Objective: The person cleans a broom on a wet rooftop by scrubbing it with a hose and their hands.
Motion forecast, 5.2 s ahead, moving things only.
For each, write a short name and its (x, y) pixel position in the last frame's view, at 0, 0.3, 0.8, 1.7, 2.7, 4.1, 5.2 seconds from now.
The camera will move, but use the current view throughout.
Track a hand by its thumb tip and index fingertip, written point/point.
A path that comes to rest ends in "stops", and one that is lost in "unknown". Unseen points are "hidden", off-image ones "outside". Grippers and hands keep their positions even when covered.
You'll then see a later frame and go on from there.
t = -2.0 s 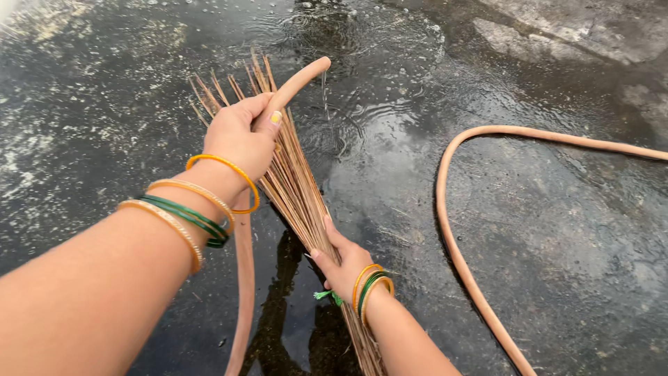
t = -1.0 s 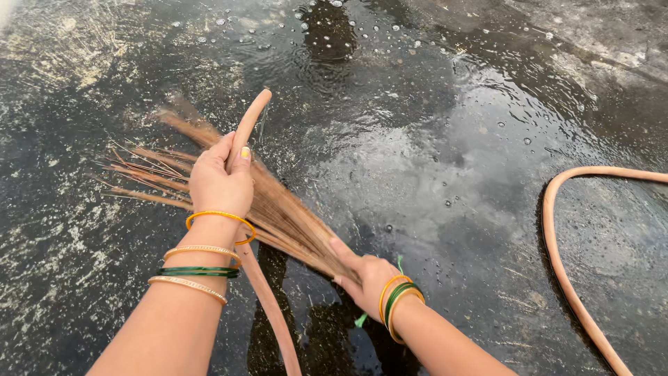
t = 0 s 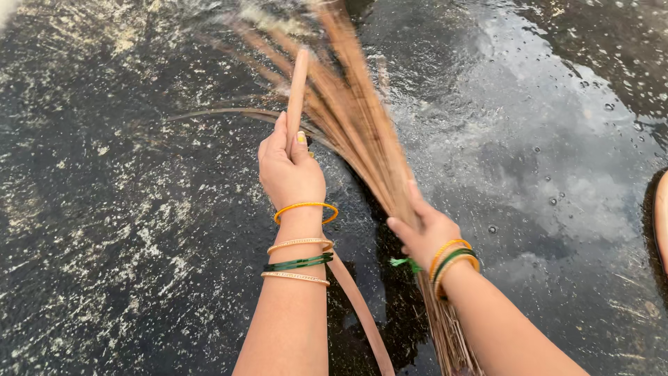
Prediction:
stick broom tied with green string: (388, 178) (420, 184) (276, 154) (323, 100) (479, 191) outside (572, 108)
peach rubber hose: (353, 295) (326, 281) (301, 264) (345, 212) (497, 66) (627, 229) (504, 149)
left hand: (299, 135)/(284, 114) (263, 135)/(248, 115) (220, 122)/(201, 101) (285, 66)/(266, 47) (482, 100)/(476, 73) outside outside
right hand: (392, 224)/(413, 182) (399, 252)/(436, 216) (296, 189)/(300, 144) (318, 121)/(326, 85) (538, 265)/(536, 219) outside (601, 165)/(607, 123)

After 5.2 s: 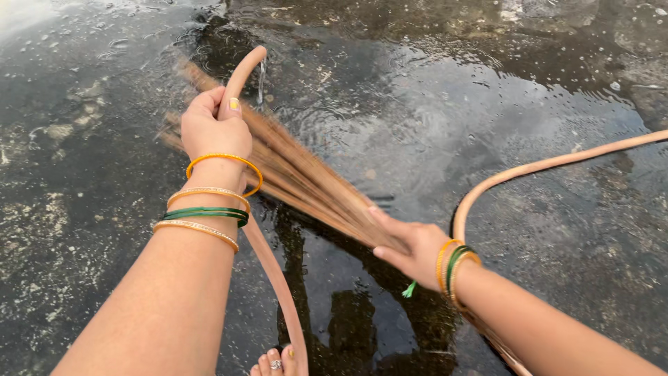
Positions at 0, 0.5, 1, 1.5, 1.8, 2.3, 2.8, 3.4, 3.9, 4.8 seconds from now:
stick broom tied with green string: (329, 201) (438, 171) (243, 150) (238, 131) (296, 146) (344, 132) (324, 125) (463, 134) (424, 150) (461, 141)
peach rubber hose: (273, 272) (304, 243) (291, 233) (289, 230) (288, 229) (286, 222) (287, 221) (317, 215) (373, 202) (409, 198)
left hand: (233, 98)/(229, 89) (273, 78)/(267, 68) (257, 83)/(247, 69) (258, 86)/(251, 76) (255, 96)/(251, 85) (258, 95)/(252, 85) (256, 80)/(251, 78) (301, 92)/(296, 93) (392, 81)/(392, 92) (437, 78)/(436, 75)
right hand: (375, 249)/(369, 202) (420, 197)/(454, 174) (310, 206)/(308, 164) (296, 193)/(299, 156) (301, 182)/(313, 147) (340, 158)/(366, 132) (337, 165)/(347, 125) (464, 161)/(485, 131) (471, 192)/(463, 155) (496, 183)/(492, 148)

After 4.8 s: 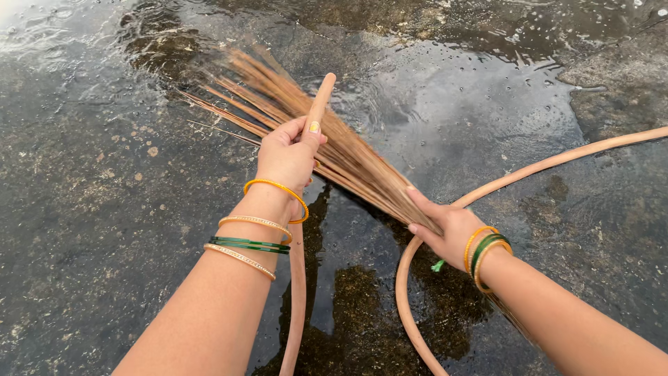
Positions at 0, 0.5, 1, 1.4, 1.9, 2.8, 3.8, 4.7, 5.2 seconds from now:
stick broom tied with green string: (374, 183) (513, 142) (494, 162) (350, 141) (286, 134) (237, 102) (30, 192) (119, 134) (24, 242)
peach rubber hose: (299, 277) (314, 250) (299, 246) (221, 250) (153, 238) (166, 203) (36, 318) (8, 321) (0, 318)
left hand: (318, 130)/(323, 122) (331, 100)/(338, 94) (297, 71)/(304, 73) (149, 94)/(164, 100) (59, 94)/(77, 100) (75, 111)/(78, 114) outside outside outside
right hand: (412, 230)/(409, 188) (493, 183)/(529, 151) (491, 197)/(514, 163) (382, 193)/(383, 139) (294, 169)/(312, 132) (229, 139)/(259, 107) (56, 226)/(61, 180) (123, 167)/(143, 130) (92, 263)/(80, 226)

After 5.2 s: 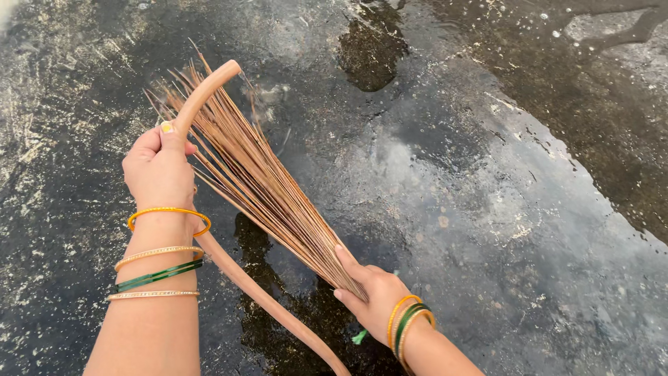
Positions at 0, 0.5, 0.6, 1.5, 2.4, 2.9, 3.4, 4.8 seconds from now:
stick broom tied with green string: (297, 225) (485, 203) (482, 204) (583, 229) outside (663, 327) outside (631, 300)
peach rubber hose: (256, 292) (255, 292) (255, 292) (359, 273) (492, 332) outside (567, 359) (550, 346)
left hand: (169, 124)/(188, 131) (171, 117)/(188, 120) (174, 115)/(189, 116) (367, 85)/(362, 80) (622, 172)/(612, 155) outside outside/(659, 177) (594, 185)/(578, 164)
right hand: (340, 293)/(342, 242) (466, 243)/(503, 219) (459, 242)/(500, 216) (580, 274)/(609, 232) (658, 328)/outside outside outside (623, 338)/(658, 322)

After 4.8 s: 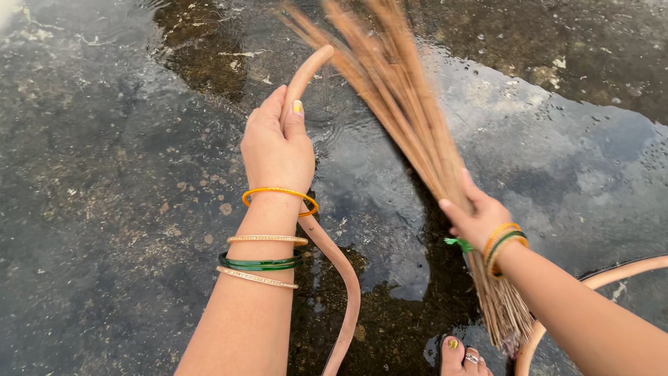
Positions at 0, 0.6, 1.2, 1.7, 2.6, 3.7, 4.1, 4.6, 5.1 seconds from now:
stick broom tied with green string: (438, 167) (479, 174) (607, 212) (526, 182) (335, 161) (157, 157) (220, 108) (136, 117) (185, 82)
peach rubber hose: (344, 269) (379, 268) (413, 251) (433, 223) (317, 224) (141, 226) (156, 211) (160, 187) (137, 178)
left hand: (293, 108)/(281, 92) (420, 93)/(412, 79) (476, 120)/(469, 102) (490, 88)/(484, 74) (296, 93)/(290, 81) (10, 87)/(18, 88) (44, 98)/(52, 102) (49, 85)/(47, 83) (51, 69)/(51, 68)
right hand: (443, 205)/(466, 172) (482, 222)/(506, 177) (579, 231)/(630, 223) (512, 216)/(544, 199) (389, 208)/(364, 165) (217, 197)/(201, 158) (219, 142)/(239, 103) (171, 151)/(162, 106) (191, 113)/(205, 68)

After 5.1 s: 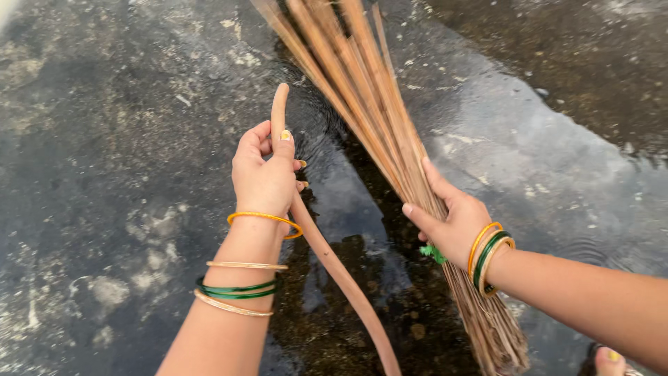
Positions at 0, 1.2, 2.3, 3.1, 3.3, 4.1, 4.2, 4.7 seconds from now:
stick broom tied with green string: (405, 167) (499, 173) (614, 128) (435, 117) (371, 90) (346, 63) (380, 56) (368, 59)
peach rubber hose: (337, 272) (473, 250) (524, 223) (360, 173) (318, 161) (306, 149) (314, 150) (347, 134)
left hand: (288, 133)/(277, 123) (500, 110)/(494, 93) (556, 64)/(540, 53) outside (298, 12)/(289, 3) outside outside outside
right hand: (407, 208)/(428, 155) (523, 223)/(535, 173) (606, 167)/(628, 144) (488, 158)/(465, 110) (401, 131)/(393, 85) (353, 97)/(371, 61) (370, 82)/(400, 54) (371, 94)/(389, 59)

